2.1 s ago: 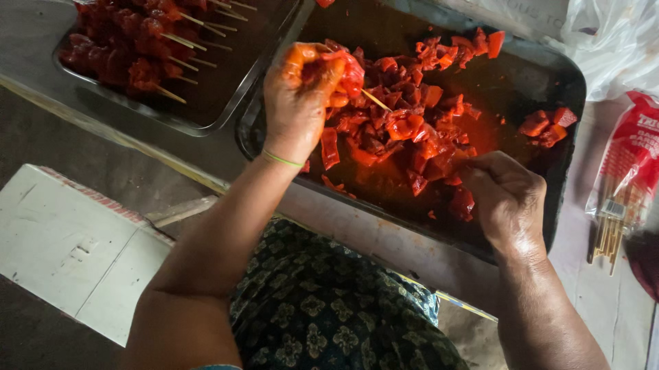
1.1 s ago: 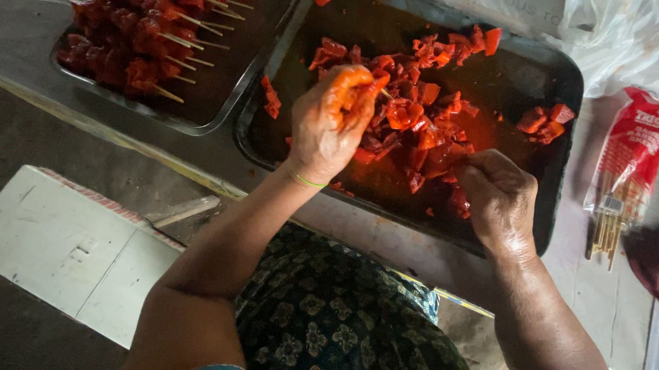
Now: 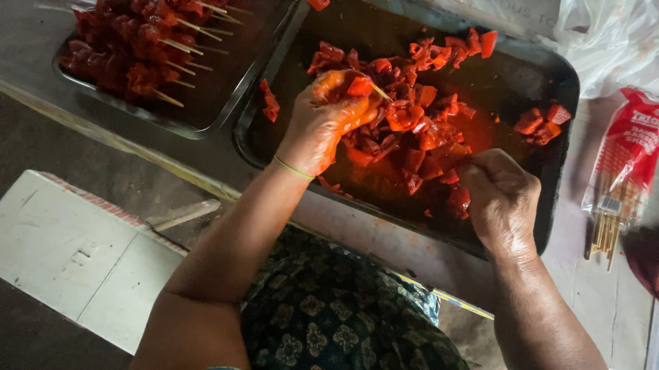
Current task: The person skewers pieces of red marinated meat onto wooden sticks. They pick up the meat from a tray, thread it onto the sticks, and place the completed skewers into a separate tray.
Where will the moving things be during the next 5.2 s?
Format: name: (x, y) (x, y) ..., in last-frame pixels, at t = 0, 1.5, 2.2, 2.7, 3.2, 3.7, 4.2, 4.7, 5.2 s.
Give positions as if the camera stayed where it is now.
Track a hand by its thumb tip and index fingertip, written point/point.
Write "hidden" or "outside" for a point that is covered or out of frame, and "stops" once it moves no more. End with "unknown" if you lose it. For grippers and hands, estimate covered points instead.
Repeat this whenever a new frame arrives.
wooden skewer loaded with red meat: (412, 120) (404, 129) (407, 129) (407, 129) (405, 128) (400, 130) (404, 127) (499, 85) (490, 93)
red marinated meat piece: (358, 87) (356, 77) (359, 90) (359, 82) (361, 88) (368, 101) (389, 110) (479, 33) (464, 42)
left hand: (361, 95)/(362, 78) (354, 83)/(363, 70) (348, 77)/(366, 71) (355, 82)/(368, 70) (361, 77)/(361, 54) (345, 78)/(362, 63) (369, 85)/(395, 80) (330, 108)/(324, 90) (322, 135)/(331, 127)
right hand: (471, 169)/(467, 170) (466, 176)/(459, 174) (469, 178)/(455, 172) (464, 178)/(456, 177) (466, 178)/(456, 175) (455, 177)/(445, 173) (448, 175)/(443, 175) (527, 152)/(527, 148) (520, 153)/(524, 142)

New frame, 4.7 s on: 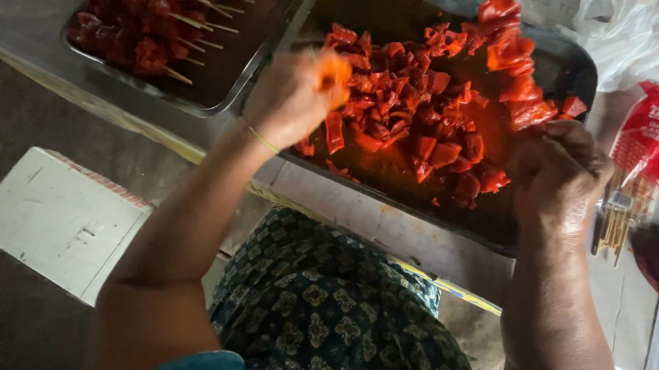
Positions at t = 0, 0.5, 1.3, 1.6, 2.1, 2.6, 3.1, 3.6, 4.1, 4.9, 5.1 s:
wooden skewer loaded with red meat: (517, 74) (506, 82) (417, 123) (415, 122) (416, 122) (418, 123) (425, 125) stops
red marinated meat piece: (499, 18) (483, 27) (387, 101) (386, 100) (385, 102) (389, 105) (393, 101) (394, 102) (396, 106) hidden hidden
red marinated meat piece: hidden hidden (343, 78) (349, 85) (354, 91) (370, 91) (365, 89) (365, 89) (365, 94) (376, 101) (379, 98)
left hand: (341, 92)/(336, 73) (332, 120)/(340, 112) (336, 82)/(341, 53) (346, 86)/(353, 58) (358, 85)/(366, 58) (369, 98)/(381, 67) (372, 87)/(374, 69) (368, 74)/(371, 65) (364, 81)/(372, 71) (387, 93)/(391, 86) (387, 76)/(395, 64)
right hand: (541, 144)/(542, 139) (533, 144)/(538, 133) (480, 166)/(475, 164) (479, 165)/(477, 164) (479, 164)/(478, 165) (480, 166)/(479, 167) (485, 165)/(482, 165) (496, 167)/(492, 165) (498, 171)/(490, 162) (490, 169)/(485, 164) (489, 164)/(485, 162)

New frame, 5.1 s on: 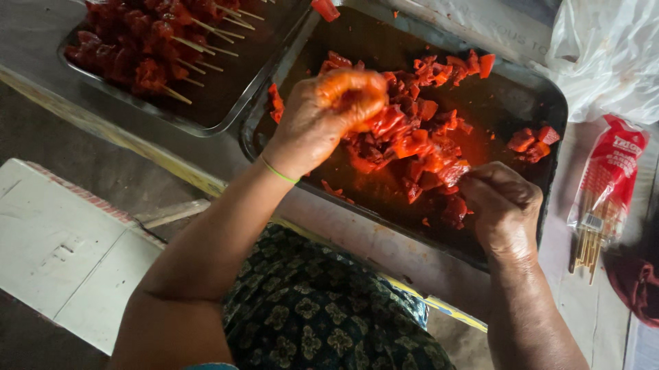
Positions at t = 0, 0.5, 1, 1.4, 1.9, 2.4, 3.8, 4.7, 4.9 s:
wooden skewer loaded with red meat: (412, 142) (409, 141) (407, 141) (406, 140) (411, 133) (407, 133) (309, 106) (161, 45) (159, 47)
red marinated meat piece: (369, 118) (376, 111) (375, 115) (381, 116) (377, 90) (378, 92) (271, 82) hidden hidden
left hand: (376, 98)/(384, 87) (346, 87)/(375, 77) (350, 88)/(382, 81) (361, 93)/(394, 86) (404, 120)/(412, 97) (410, 120)/(425, 106) (155, 76)/(139, 57) (111, 28)/(91, 4) (150, 36)/(126, 9)
right hand: (469, 181)/(467, 179) (464, 183)/(460, 184) (463, 187)/(458, 186) (462, 191)/(457, 194) (458, 186)/(454, 184) (452, 186)/(449, 185) (366, 137)/(361, 131) (188, 67)/(196, 61) (182, 68)/(197, 71)

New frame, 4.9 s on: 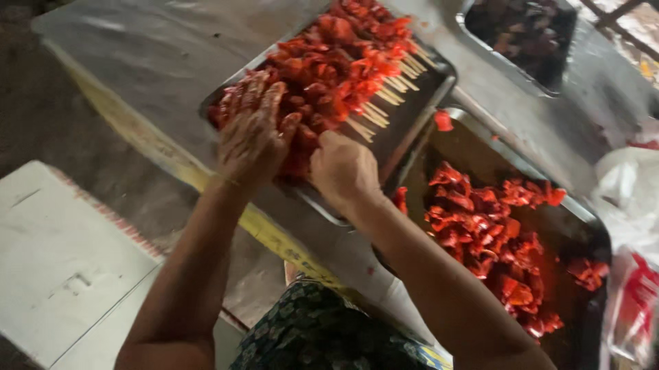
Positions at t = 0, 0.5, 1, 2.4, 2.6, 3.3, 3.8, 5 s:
thin wooden skewer: hidden hidden hidden hidden hidden outside outside (582, 224)
red marinated meat chunk: hidden hidden hidden hidden hidden hidden (443, 160) (513, 174)
left hand: (295, 113)/(276, 80) (311, 116)/(301, 82) unknown
right hand: (317, 150)/(325, 153) (412, 196)/(423, 180) (616, 334)/(624, 333) (624, 357)/(619, 363) (604, 350)/(611, 369) outside outside (594, 286)/(587, 280)

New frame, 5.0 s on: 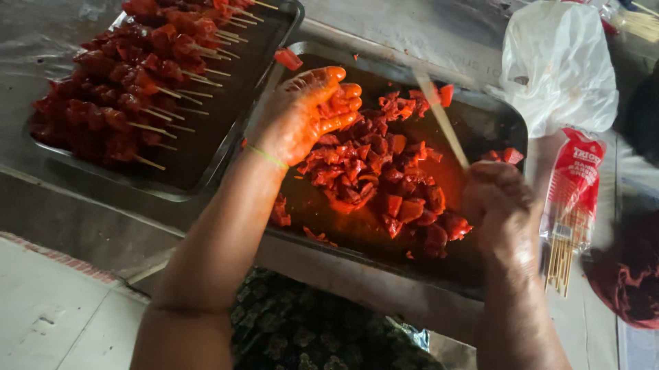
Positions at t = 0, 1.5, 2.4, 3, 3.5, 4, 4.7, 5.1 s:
thin wooden skewer: (445, 125) (390, 154) (397, 158) (384, 146) (380, 156) stops
red marinated meat chunk: (336, 103) (352, 113) (354, 117) (318, 98) (332, 113) (329, 113) (340, 120) (351, 122)
left hand: (329, 80)/(338, 75) (334, 98)/(351, 85) (357, 115)/(365, 88) (294, 67)/(314, 71) (316, 92)/(324, 80) (310, 89)/(319, 77) (323, 97)/(334, 85) (329, 104)/(344, 94)
right hand: (481, 186)/(472, 182) (435, 199)/(429, 193) (436, 194)/(431, 186) (444, 196)/(435, 188) (433, 202)/(424, 195) (433, 204)/(427, 198) (427, 204)/(422, 200) (427, 207)/(421, 197)

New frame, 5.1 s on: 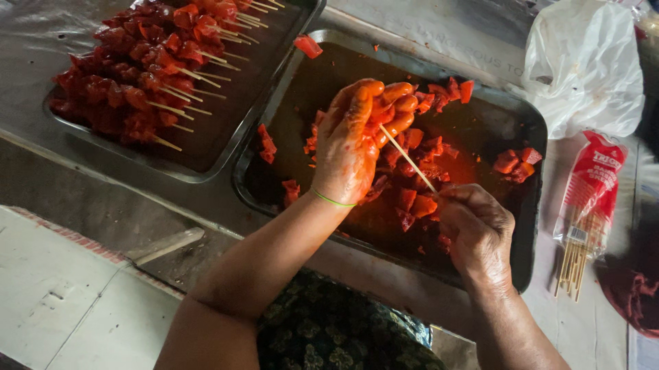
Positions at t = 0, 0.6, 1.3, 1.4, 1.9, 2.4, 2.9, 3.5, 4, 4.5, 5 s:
thin wooden skewer: (404, 153) (421, 141) (559, 102) (551, 103) (469, 126) (428, 145) (427, 147) (428, 148) (431, 149) (434, 153) (428, 150)
red marinated meat chunk: (381, 115) (452, 167) (559, 140) (553, 141) (487, 159) (453, 167) (449, 167) (450, 168) (457, 173) (462, 175) (450, 170)
small red marinated meat piece: hidden hidden hidden (375, 111) (376, 94) (378, 91) (383, 100) (394, 112) (390, 113) (399, 120) (398, 121)
left hand: (361, 94)/(376, 85) (443, 155)/(462, 155) (367, 117)/(365, 109) (363, 110)/(368, 108) (371, 68)/(378, 59) (367, 63)/(376, 52) (381, 79)/(385, 66) (391, 92)/(398, 80) (390, 91)/(393, 76) (385, 102)/(394, 88) (392, 105)/(396, 88)
right hand: (449, 208)/(443, 197) (460, 194)/(459, 187) (557, 169)/(569, 170) (552, 169)/(563, 171) (504, 185)/(507, 176) (477, 192)/(469, 184) (473, 192)/(468, 186) (474, 193)/(469, 186) (482, 193)/(479, 183) (481, 193)/(484, 186) (475, 195)/(470, 188)

